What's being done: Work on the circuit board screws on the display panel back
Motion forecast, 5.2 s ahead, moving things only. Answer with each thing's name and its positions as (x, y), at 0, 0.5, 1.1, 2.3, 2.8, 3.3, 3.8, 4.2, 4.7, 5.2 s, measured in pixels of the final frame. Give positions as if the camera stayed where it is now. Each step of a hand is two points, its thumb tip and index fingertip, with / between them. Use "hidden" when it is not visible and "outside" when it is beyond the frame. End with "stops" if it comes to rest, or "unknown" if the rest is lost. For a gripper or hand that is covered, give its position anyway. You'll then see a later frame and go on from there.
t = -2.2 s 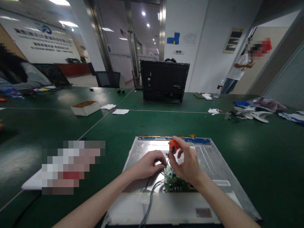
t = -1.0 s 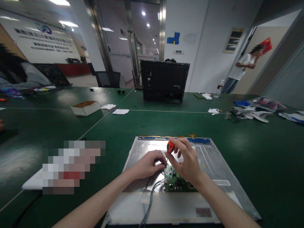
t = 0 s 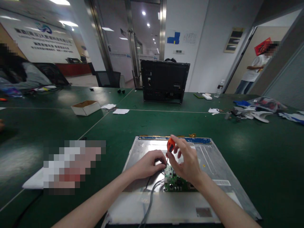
right hand: (171, 153)/(171, 137) (170, 152)/(170, 139) (170, 152)/(170, 138) (157, 147)/(166, 146) (159, 151)/(165, 150) (159, 151)/(165, 150) (165, 151)/(170, 149) (171, 148)/(172, 147) (168, 149)/(170, 148) (169, 148)/(170, 147)

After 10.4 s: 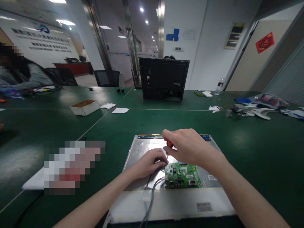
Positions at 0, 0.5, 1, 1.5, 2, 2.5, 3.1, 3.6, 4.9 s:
orange-handled screwdriver: (170, 144) (173, 141) (180, 135) (179, 137) (181, 136) (182, 137) (180, 141) (181, 142) (179, 149)
left hand: (165, 164)/(167, 166) (165, 165)/(167, 166) (163, 156)/(171, 149) (161, 156)/(163, 158) (162, 161)/(164, 162) (168, 166)/(164, 166) (165, 180)/(165, 178) (165, 184)/(166, 180) (165, 188)/(170, 190)
right hand: (168, 147)/(167, 144) (170, 143)/(171, 140) (178, 138)/(179, 135) (176, 139)/(177, 136) (178, 139)/(179, 135) (179, 140)/(180, 136) (178, 144)/(179, 142) (178, 145)/(179, 142) (176, 154)/(176, 150)

